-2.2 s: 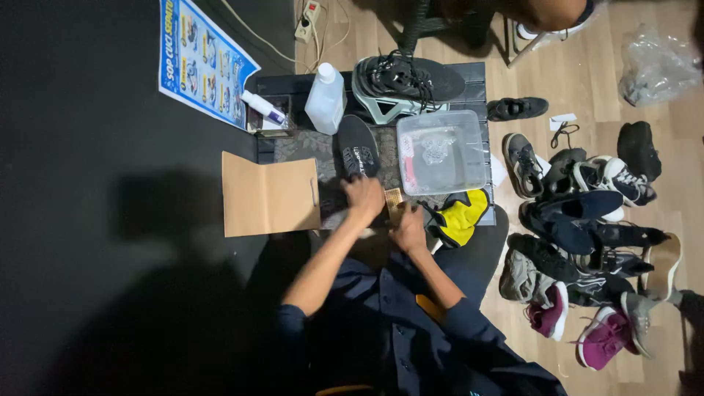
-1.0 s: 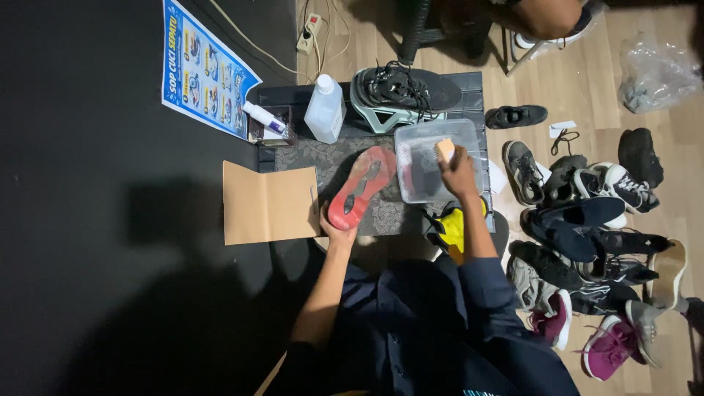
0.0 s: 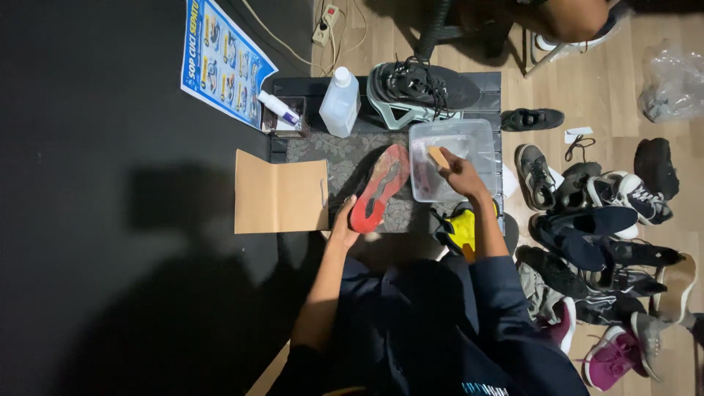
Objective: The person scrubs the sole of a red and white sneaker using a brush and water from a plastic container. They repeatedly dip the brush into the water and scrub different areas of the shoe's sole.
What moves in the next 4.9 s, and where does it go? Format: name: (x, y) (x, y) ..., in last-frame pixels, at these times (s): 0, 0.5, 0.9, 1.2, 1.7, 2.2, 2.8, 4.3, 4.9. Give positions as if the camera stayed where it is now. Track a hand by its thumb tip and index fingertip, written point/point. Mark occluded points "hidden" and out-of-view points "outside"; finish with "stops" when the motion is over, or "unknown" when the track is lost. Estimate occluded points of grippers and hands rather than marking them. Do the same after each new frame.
black sneaker with red sole: (380, 188) (375, 171) (401, 160) (401, 155) (391, 155) (401, 157) (421, 164) stops
wooden scrub brush: (439, 158) (408, 147) (427, 114) (468, 123) (435, 162) (439, 124) (465, 90) (437, 132) (429, 131)
left hand: (352, 197)/(365, 194) (344, 188)/(365, 178) (369, 168)/(385, 166) (365, 170)/(387, 164) (358, 174)/(386, 164) (373, 173)/(393, 164) (386, 182)/(408, 174) stops
right hand: (440, 169)/(443, 150) (415, 163)/(407, 129) (435, 133)/(427, 104) (469, 133)/(471, 115) (433, 168)/(443, 162) (442, 142)/(446, 110) (464, 108)/(477, 75) (450, 147)/(449, 126) (441, 147)/(433, 120)

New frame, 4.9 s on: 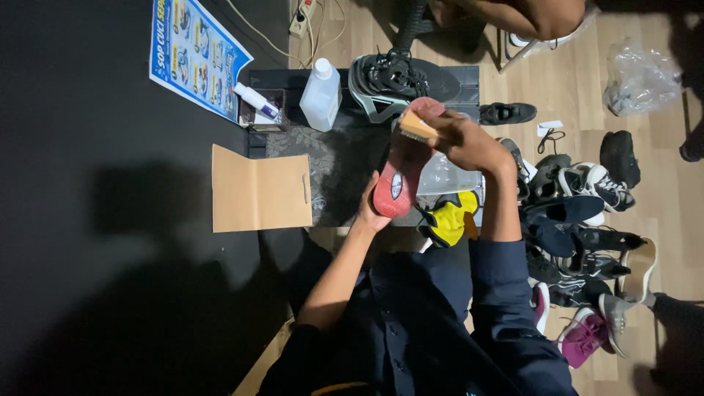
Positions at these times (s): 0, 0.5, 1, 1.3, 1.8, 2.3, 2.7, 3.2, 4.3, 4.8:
black sneaker with red sole: (406, 160) (412, 145) (411, 144) (406, 141) (413, 152) (411, 149) (400, 143) (400, 127) (402, 131) (406, 131)
wooden scrub brush: (419, 126) (438, 162) (439, 154) (440, 149) (430, 117) (452, 115) (440, 162) (397, 178) (405, 171) (408, 152)
left hand: (374, 174)/(395, 167) (365, 170)/(395, 165) (362, 171)/(392, 162) (363, 167)/(393, 157) (382, 168)/(403, 161) (381, 164)/(400, 159) (369, 165)/(394, 156) (377, 154)/(397, 161) (375, 159)/(395, 155) (383, 156)/(403, 146)
right hand: (431, 143)/(424, 115) (435, 161)/(442, 157) (405, 180)/(410, 168) (436, 157)/(432, 142) (449, 142)/(436, 101) (445, 124)/(452, 112) (435, 168)/(449, 145) (391, 188)/(401, 158) (395, 181)/(407, 149) (397, 161)/(407, 133)

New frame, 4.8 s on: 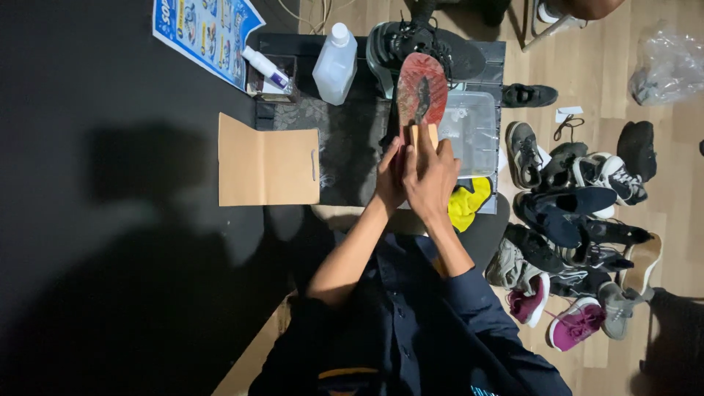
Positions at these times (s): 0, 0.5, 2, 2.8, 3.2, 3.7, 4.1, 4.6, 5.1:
black sneaker with red sole: (420, 116) (401, 100) (428, 111) (408, 105) (414, 99) (397, 94) (417, 94) (391, 98) (410, 99)
wooden scrub brush: (424, 140) (411, 148) (437, 117) (438, 131) (414, 122) (433, 134) (426, 115) (420, 148) (418, 124)
left hand: (394, 141)/(416, 131) (376, 122)/(399, 120) (400, 134)/(424, 123) (379, 128)/(405, 120) (383, 129)/(422, 116) (371, 111)/(401, 102) (389, 127)/(425, 117) (363, 115)/(393, 105) (385, 128)/(416, 116)
right hand: (411, 149)/(424, 119) (400, 164)/(405, 132) (422, 129)/(431, 97) (425, 145)/(433, 114) (401, 139)/(407, 106) (420, 154)/(426, 118) (411, 133)/(418, 100) (407, 168)/(411, 133) (401, 144)/(407, 108)

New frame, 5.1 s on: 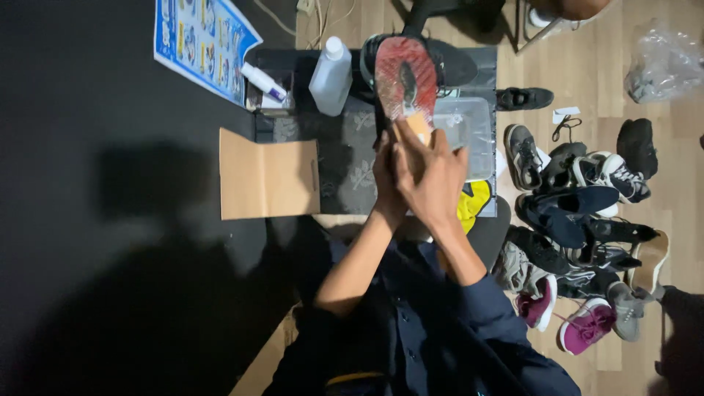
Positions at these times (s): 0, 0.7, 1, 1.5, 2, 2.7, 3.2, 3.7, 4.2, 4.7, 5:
black sneaker with red sole: (407, 108) (412, 122) (416, 116) (391, 99) (421, 107) (400, 112) (408, 113) (405, 109) (409, 113) (409, 112) (424, 110)
wooden scrub brush: (414, 132) (442, 139) (419, 140) (410, 162) (436, 135) (447, 152) (409, 157) (439, 147) (404, 164) (446, 149) (415, 138)
left hand: (383, 137)/(414, 124) (385, 143)/(416, 134) (390, 142)/(425, 129) (361, 124)/(389, 109) (395, 138)/(425, 128) (373, 132)/(403, 113) (381, 140)/(418, 128) (374, 131)/(406, 120) (377, 136)/(412, 129) (378, 130)/(411, 119) (393, 146)/(423, 131)
right hand: (398, 152)/(402, 117) (429, 154)/(439, 120) (405, 163)/(413, 126) (400, 185)/(404, 152) (426, 149)/(445, 108) (431, 165)/(450, 128) (398, 179)/(406, 140) (423, 165)/(436, 125) (392, 186)/(397, 146) (428, 165)/(446, 127) (402, 158)/(411, 119)

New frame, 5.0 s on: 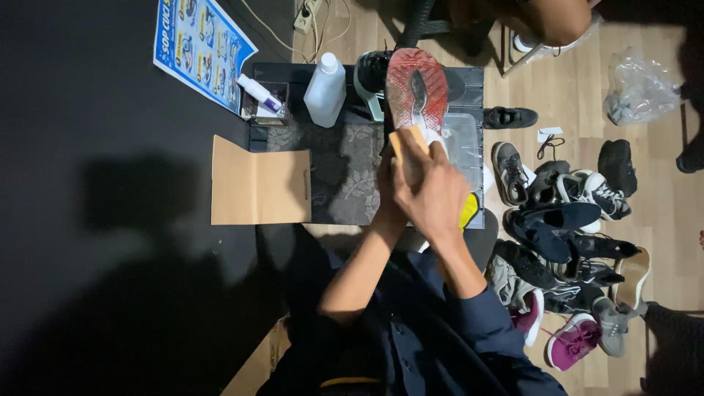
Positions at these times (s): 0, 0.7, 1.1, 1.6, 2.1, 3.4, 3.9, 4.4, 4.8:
black sneaker with red sole: (416, 121) (396, 118) (402, 118) (399, 117) (401, 120) (439, 127) (439, 168) (417, 154) (426, 162)
wooden scrub brush: (409, 145) (434, 155) (398, 158) (439, 154) (405, 168) (455, 151) (470, 125) (420, 159) (453, 147)
left hand: (387, 155)/(416, 141) (369, 140)/(400, 126) (377, 151)/(408, 141) (370, 136)/(401, 126) (374, 145)/(400, 137) (408, 144)/(434, 141) (421, 179)/(443, 175) (392, 158)/(414, 155) (402, 166)/(421, 164)
right hand: (396, 165)/(405, 127) (420, 171)/(430, 135) (387, 180)/(391, 142) (425, 171)/(434, 138) (398, 191)/(399, 152) (443, 163)/(458, 128) (459, 139)/(473, 112) (413, 178)/(415, 148) (443, 160)/(451, 134)

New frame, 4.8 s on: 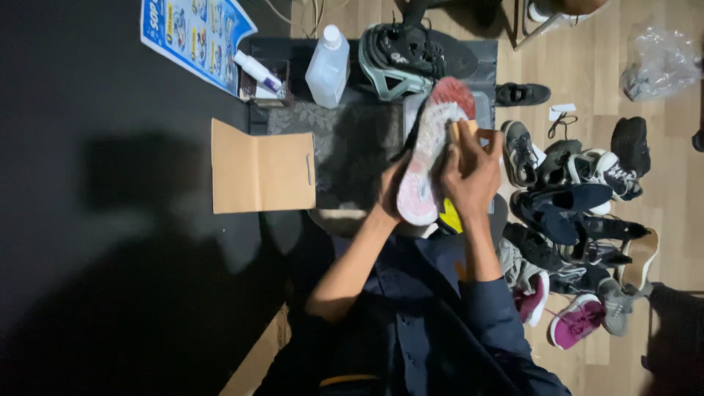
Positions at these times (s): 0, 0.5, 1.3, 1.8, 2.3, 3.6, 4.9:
black sneaker with red sole: (433, 151) (431, 142) (431, 159) (410, 138) (416, 153) (408, 166) (388, 163)
wooden scrub brush: (464, 136) (430, 137) (454, 120) (422, 143) (434, 115) (403, 148) (408, 168)
left hand: (408, 154)/(428, 152) (409, 142)/(425, 140) (416, 157)/(434, 154) (384, 147)/(404, 144) (391, 163)/(412, 155) (383, 172)/(401, 165) (361, 175)/(381, 167)
right hand: (453, 150)/(462, 123) (426, 152)/(427, 124) (448, 136)/(449, 109) (416, 161)/(414, 134) (425, 134)/(426, 107) (399, 162)/(405, 127) (401, 183)/(407, 152)

